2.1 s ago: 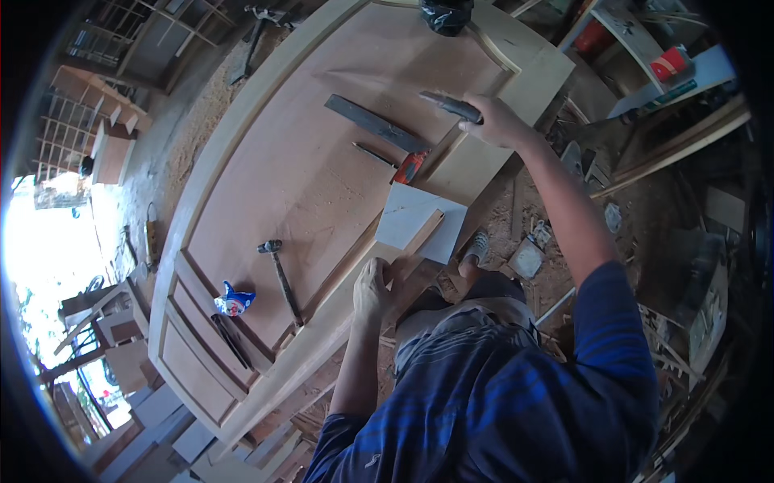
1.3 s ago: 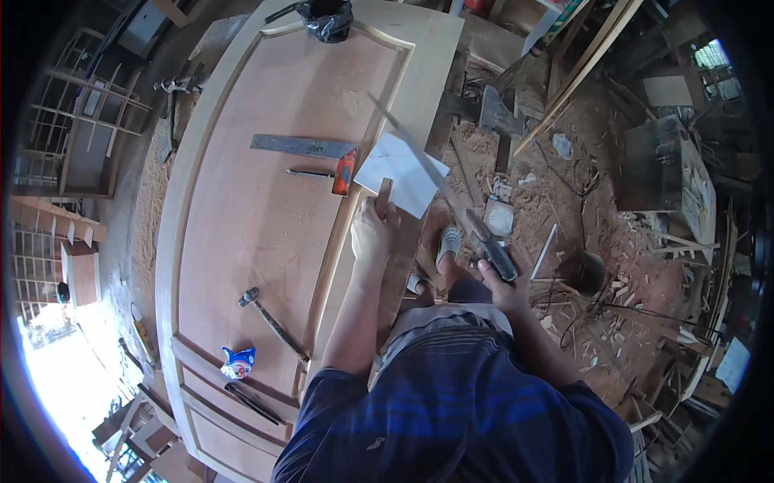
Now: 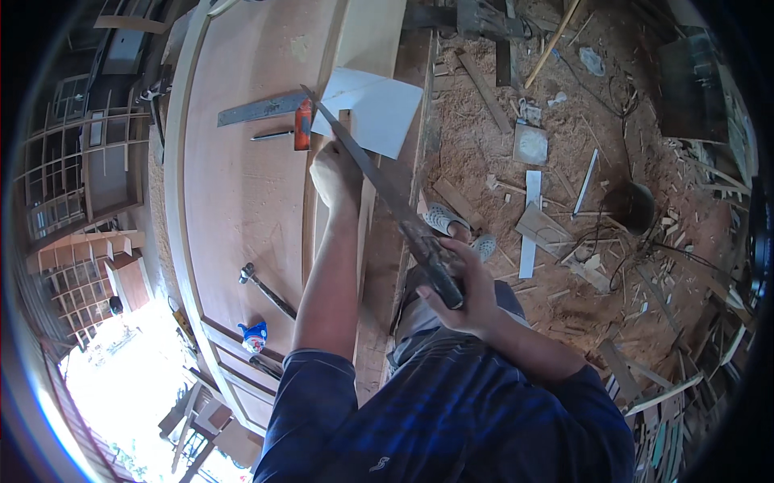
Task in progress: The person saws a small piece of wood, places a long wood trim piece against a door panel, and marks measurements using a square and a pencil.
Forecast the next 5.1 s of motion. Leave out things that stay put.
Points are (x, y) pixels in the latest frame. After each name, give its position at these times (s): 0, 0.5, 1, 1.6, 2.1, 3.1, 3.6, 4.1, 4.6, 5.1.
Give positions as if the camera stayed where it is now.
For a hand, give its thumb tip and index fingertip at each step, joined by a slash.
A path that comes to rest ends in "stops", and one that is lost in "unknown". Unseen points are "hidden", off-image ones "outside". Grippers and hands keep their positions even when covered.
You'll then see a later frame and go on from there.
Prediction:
hand saw with dark handle: (387, 196) (391, 206) (401, 206) (374, 178) (375, 174) (392, 196) (407, 211) (403, 203) (390, 190) (379, 190)
long wood trim strip: (359, 266) (355, 266) (351, 267) (348, 268) (348, 268) (344, 268) (346, 269) (349, 266) (355, 273) (326, 299)
left hand: (337, 128)/(353, 153) (335, 127)/(351, 152) (336, 130)/(350, 154) (339, 141)/(345, 149) (344, 143)/(346, 151) (338, 138)/(340, 152) (336, 135)/(339, 150) (335, 125)/(340, 141) (366, 304)/(342, 300) (336, 339)/(327, 339)
right hand: (426, 288)/(441, 250) (418, 294)/(435, 235) (429, 287)/(442, 229) (395, 255)/(410, 197) (403, 252)/(414, 199) (422, 275)/(435, 226) (433, 288)/(448, 237) (431, 270)/(443, 219) (429, 262)/(438, 218) (420, 258)/(427, 217)

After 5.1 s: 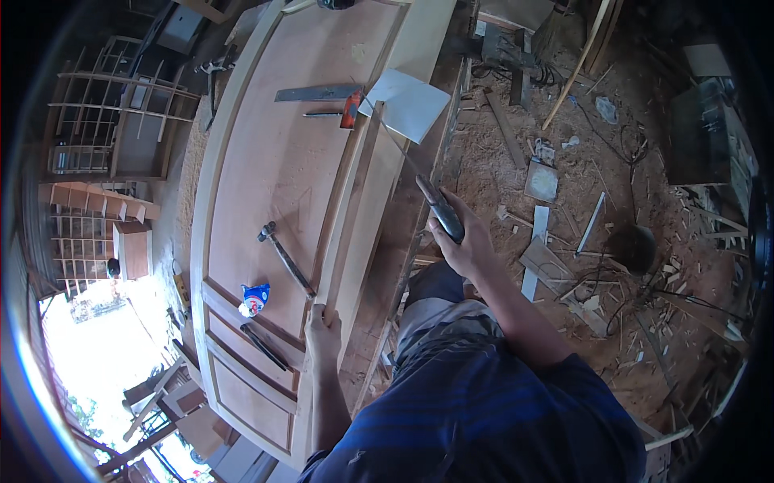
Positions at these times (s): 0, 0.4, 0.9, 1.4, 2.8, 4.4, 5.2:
hand saw with dark handle: (408, 161) (404, 159) (403, 160) (414, 150) (422, 160) (400, 110) (421, 155)
long wood trim strip: (335, 272) (330, 258) (332, 251) (349, 234) (336, 244) (338, 223) (335, 225)
left hand: (335, 313)/(327, 312) (329, 296)/(318, 292) (376, 145)/(363, 144) (382, 118)/(379, 141) (383, 114)/(388, 137) stops
right hand: (432, 222)/(443, 191) (427, 222)/(441, 189) (430, 229)/(443, 194) (429, 225)/(447, 188) (438, 224)/(453, 195) (420, 166)/(430, 147) (438, 213)/(445, 192)

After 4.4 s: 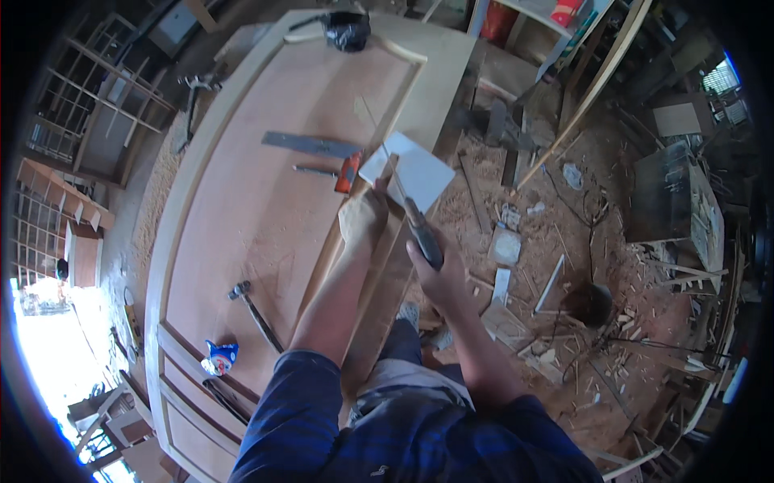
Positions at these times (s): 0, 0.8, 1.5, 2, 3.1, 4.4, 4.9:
hand saw with dark handle: (399, 185) (417, 236) (396, 180) (397, 181) (421, 246) (391, 172) (396, 175)
right hand: (415, 247)/(425, 227) (432, 297)/(438, 275) (409, 243)/(420, 218) (412, 242)/(419, 231) (437, 307)/(440, 290) (407, 237)/(416, 220) (413, 239)/(422, 220)

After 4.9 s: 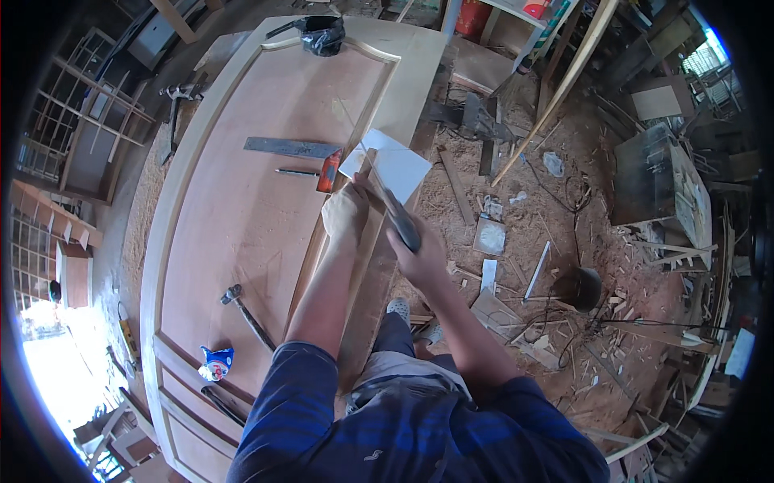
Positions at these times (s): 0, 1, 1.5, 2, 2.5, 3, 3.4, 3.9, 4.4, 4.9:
hand saw with dark handle: (375, 173) (376, 185) (379, 189) (377, 192) (372, 191) (368, 173) (368, 153) (370, 154) (374, 172) (369, 160)
long wood trim strip: (308, 287) (298, 302) (304, 294) (302, 293) (298, 293) (301, 293) (305, 286) stops
right hand: (395, 232)/(403, 214) (395, 240)/(399, 231) (395, 243)/(400, 230) (395, 252)/(402, 237) (390, 243)/(394, 233) (384, 223)/(391, 209) (383, 208)/(392, 195) (384, 207)/(391, 194) (388, 231)/(396, 213) (384, 211)/(392, 198)

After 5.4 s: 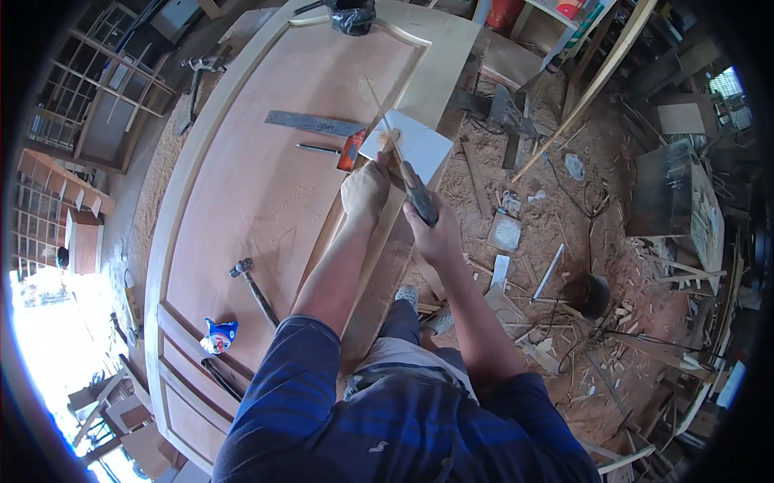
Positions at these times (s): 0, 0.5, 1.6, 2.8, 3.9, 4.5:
hand saw with dark handle: (399, 155) (405, 174) (423, 214) (465, 116) (321, 78) (309, 78)
long wood trim strip: (310, 270) (309, 270) (316, 270) (316, 299) (327, 328) (324, 326)
white square board: (408, 149) (408, 149) (408, 149) (408, 149) (408, 149) (422, 129)
small wood offcut: hidden hidden (408, 138) (408, 138) (408, 138) (394, 104)
left hand: (379, 155)/(376, 178) (378, 156)/(375, 178) (379, 153)/(374, 176) (372, 157)/(372, 179) (409, 186)/(409, 170) (405, 195)/(395, 186)
right hand: (410, 206)/(415, 195) (420, 238)/(425, 227) (436, 278)/(446, 255) (500, 166)/(501, 145) (350, 116)/(337, 84) (398, 146)/(389, 102)

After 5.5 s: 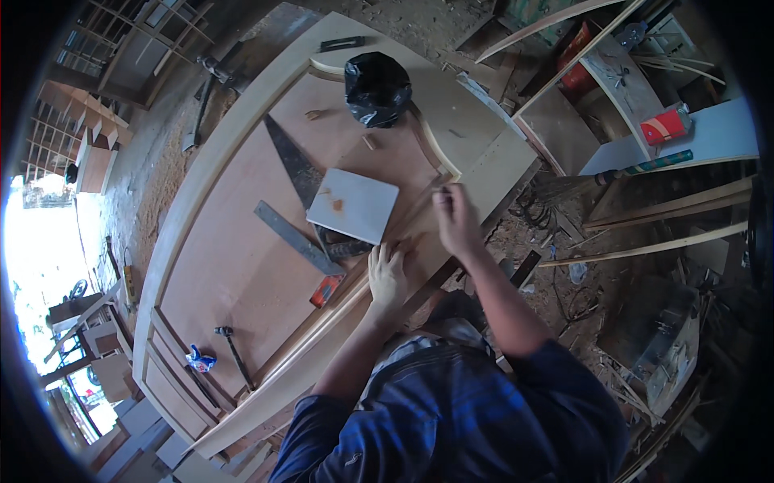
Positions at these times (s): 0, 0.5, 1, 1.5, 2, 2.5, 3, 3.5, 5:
long wood trim strip: (327, 321) (357, 285) (363, 275) (359, 273) (372, 265) (370, 272) (366, 277) (362, 278) (318, 325)
dark pencil: (440, 190) (475, 183) (470, 191) (472, 190) (472, 191) (475, 194) (476, 191) (477, 188) (477, 179)
left hand: (411, 256)/(406, 243) (448, 215)/(442, 195) (439, 224)/(431, 213) (441, 225)/(431, 213) (367, 301)/(361, 285) (355, 312)/(351, 300) (358, 311)/(355, 298) (364, 307)/(357, 301) (368, 296)/(361, 288)
right hand: (435, 197)/(440, 198) (474, 183)/(474, 175) (474, 187)/(470, 181) (476, 186)/(472, 181) (476, 185)/(473, 181) (478, 187)/(474, 183) (480, 184)/(476, 181) (480, 182)/(477, 179) (477, 171)/(477, 167)

